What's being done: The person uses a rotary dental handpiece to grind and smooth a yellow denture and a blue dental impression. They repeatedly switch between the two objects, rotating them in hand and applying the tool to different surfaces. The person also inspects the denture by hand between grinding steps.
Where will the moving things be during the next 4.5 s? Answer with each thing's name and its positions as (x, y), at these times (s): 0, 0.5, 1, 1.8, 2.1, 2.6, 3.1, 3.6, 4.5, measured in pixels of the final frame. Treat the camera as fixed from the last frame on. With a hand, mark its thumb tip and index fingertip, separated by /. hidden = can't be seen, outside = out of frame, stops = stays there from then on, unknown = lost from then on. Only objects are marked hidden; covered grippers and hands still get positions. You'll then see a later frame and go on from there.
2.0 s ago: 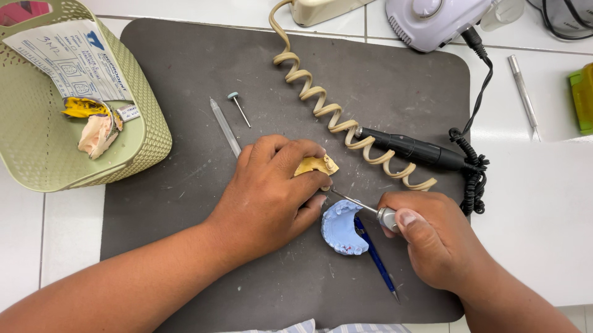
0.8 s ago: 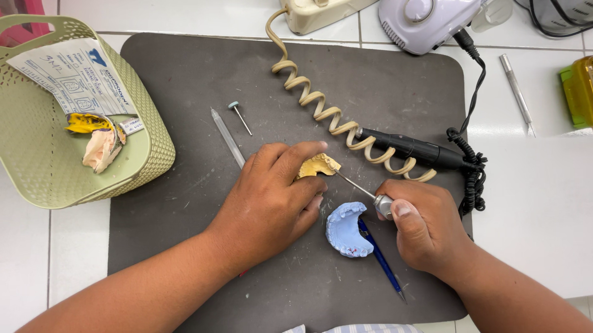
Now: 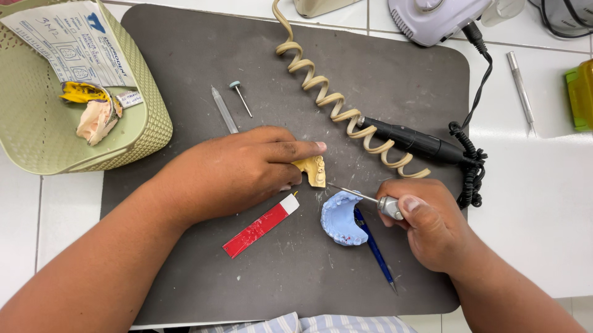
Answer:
yellow dental cast: (312, 169) (314, 169) (326, 175) (335, 194) (334, 193) (325, 161) (324, 188) (315, 187) (300, 172)
metal air syringe with coiled beige hose: (390, 207) (393, 205) (422, 210) (434, 221) (431, 219) (382, 178) (330, 153) stops
small tooth-colored dental crown: hidden hidden hidden (346, 209) (344, 206) (343, 199) (341, 190) (339, 181) (343, 169)
left hand: (285, 185)/(292, 183) (293, 187)/(299, 173) (292, 194)/(299, 191) (306, 221)/(305, 212) (302, 217)/(304, 208) (301, 184)/(306, 176) (307, 183)/(323, 181) (314, 186)/(330, 170) (293, 172)/(322, 171)
right hand: (407, 195)/(396, 224) (411, 196)/(398, 223) (450, 192)/(419, 226) (460, 199)/(428, 237) (456, 196)/(426, 234) (376, 188)/(384, 168) (327, 230)/(334, 206) (343, 188)/(341, 165) (356, 179)/(338, 164)

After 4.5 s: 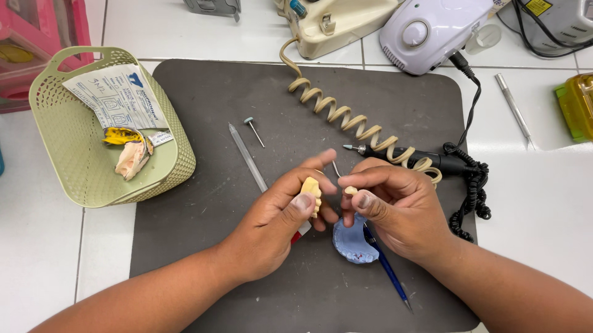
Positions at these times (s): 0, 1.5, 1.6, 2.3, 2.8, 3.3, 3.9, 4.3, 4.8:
yellow dental cast: (311, 195) (326, 212) (327, 213) (329, 218) (335, 231) (319, 212) (333, 220) (335, 211) (336, 221)
small tooth-colored dental crown: (350, 191) (341, 207) (342, 208) (344, 212) (350, 226) (341, 220) (328, 213) (328, 209) (330, 224)
left hand: (306, 196)/(331, 194) (338, 237)/(328, 192) (338, 238)/(327, 193) (337, 247)/(334, 200) (340, 264)/(343, 214) (330, 240)/(307, 194) (339, 247)/(330, 209) (336, 240)/(325, 205) (335, 250)/(329, 223)
right hand: (362, 199)/(345, 186) (353, 213)/(345, 208) (354, 214)/(346, 208) (357, 220)/(350, 218) (362, 229)/(357, 234) (329, 254)/(336, 207) (336, 226)/(342, 201) (339, 222)/(342, 191) (340, 225)/(344, 202)

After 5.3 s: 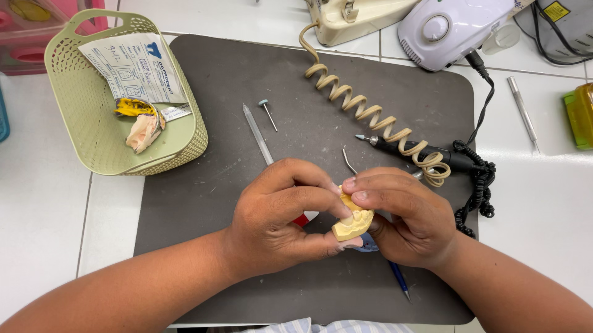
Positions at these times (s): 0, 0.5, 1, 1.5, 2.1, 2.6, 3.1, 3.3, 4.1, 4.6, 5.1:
yellow dental cast: (353, 218) (351, 227) (344, 222) (334, 219) (349, 225) (349, 224) (351, 213) (352, 215) (346, 230) (343, 229) (325, 214)
small tooth-colored dental crown: (347, 220) (343, 227) (340, 212) hidden hidden hidden (354, 231) (356, 234) (361, 247) (360, 247) (347, 250)
left hand: (354, 245)/(341, 214) (353, 255)/(337, 221) (348, 246)/(337, 210) (347, 238)/(334, 208) (355, 238)/(343, 224) (356, 240)/(338, 217) (354, 246)/(343, 230) (352, 249)/(347, 234) (352, 258)/(347, 251) (361, 282)/(348, 212) (353, 235)/(342, 191)
right hand: (349, 220)/(357, 197) (349, 226)/(353, 204) (351, 246)/(359, 202) (338, 241)/(346, 214) (344, 234)/(371, 221) (339, 236)/(352, 221) (352, 239)/(380, 231) (350, 234)/(384, 225) (346, 244)/(382, 236) (349, 245)/(394, 239) (354, 229)/(370, 220)

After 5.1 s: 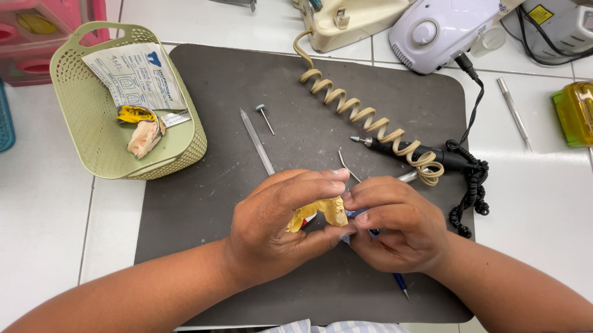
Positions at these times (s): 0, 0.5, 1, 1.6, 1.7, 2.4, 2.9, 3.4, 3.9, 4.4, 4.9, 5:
yellow dental cast: (320, 211) (318, 219) (315, 237) (350, 206) (351, 208) (355, 217) (357, 219) (359, 225) (351, 212) (353, 216) stops
small tooth-colored dental crown: (341, 245) (329, 249) (317, 252) (344, 217) (344, 217) (351, 233) (352, 232) (348, 250) (345, 240) (343, 242) stops
left hand: (347, 231)/(334, 187) (345, 231)/(336, 202) (306, 270)/(340, 188) (326, 237)/(345, 169) (328, 236)/(345, 173) (333, 253)/(355, 181) (339, 252)/(355, 184) (336, 268)/(365, 181) (336, 256)/(351, 169) (326, 254)/(353, 189) (331, 249)/(349, 202) (332, 249)/(350, 202)
right hand: (349, 227)/(363, 216) (352, 243)/(360, 224) (324, 272)/(346, 244) (350, 229)/(368, 211) (349, 231)/(370, 211) (352, 250)/(359, 219) (352, 248)/(374, 206) (349, 258)/(383, 252) (344, 236)/(375, 237) (339, 234)/(368, 242) (338, 240)/(368, 246) (339, 239)/(367, 245)

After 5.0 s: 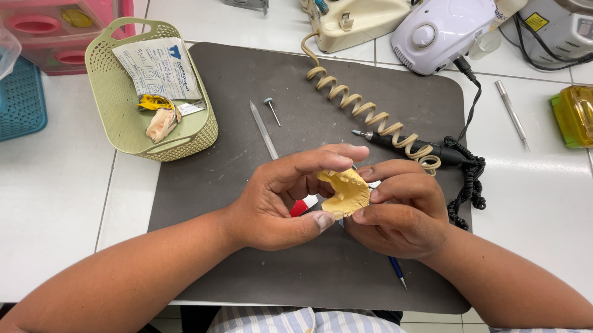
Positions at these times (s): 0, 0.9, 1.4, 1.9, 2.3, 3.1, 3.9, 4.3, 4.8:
yellow dental cast: (346, 191) (344, 191) (343, 189) (339, 185) (337, 186) (338, 187) (337, 192) (343, 207) (342, 219)
small tooth-colored dental crown: (337, 215) (350, 216) (353, 213) (353, 208) (360, 205) (362, 207) (364, 204) (352, 183) (345, 196)
left hand: (326, 219)/(343, 172) (327, 195)/(340, 161) (300, 180)/(338, 162) (301, 187)/(326, 149) (299, 198)/(319, 162) (302, 199)/(321, 166) (303, 213)/(318, 172) (345, 247)/(337, 181) (353, 252)/(320, 195)
right hand: (335, 215)/(359, 215) (344, 216)/(372, 202) (346, 212)/(369, 197) (346, 202)/(371, 193) (362, 215)/(375, 186) (358, 219)/(376, 188) (363, 219)/(372, 184) (379, 197)/(362, 175) (364, 195)/(340, 180)

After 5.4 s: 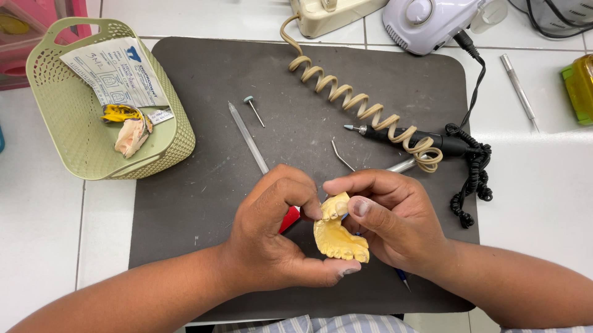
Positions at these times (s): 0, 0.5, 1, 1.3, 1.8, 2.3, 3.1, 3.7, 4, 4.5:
yellow dental cast: (336, 231) (323, 218) (319, 218) (319, 212) (312, 193) (315, 169) stops
metal air syringe with coiled beige hose: (395, 168) (395, 168) (395, 168) (395, 168) (395, 168) (395, 168) (395, 168) (395, 168) (356, 190) (365, 154)
small tooth-colored dental crown: (340, 208) (328, 196) (330, 195) (328, 192) (320, 179) (291, 155) (294, 148) (296, 155) (284, 139) (277, 133)
left hand: (349, 265)/(316, 211) (322, 209)/(317, 188) (323, 205)/(322, 192) (324, 200)/(321, 184) (319, 189)/(314, 172) (293, 164)/(288, 147) (292, 158)/(289, 142) (293, 162)/(292, 149) (282, 146)/(281, 134) (276, 139)/(273, 127)
right hand: (361, 203)/(333, 189) (345, 208)/(334, 185) (345, 214)/(336, 191) (339, 209)/(338, 188) (336, 191)/(333, 175) (348, 246)/(325, 219) (425, 161)/(410, 157) (412, 191)/(398, 152) (398, 181)/(401, 169) (405, 164)/(406, 141)

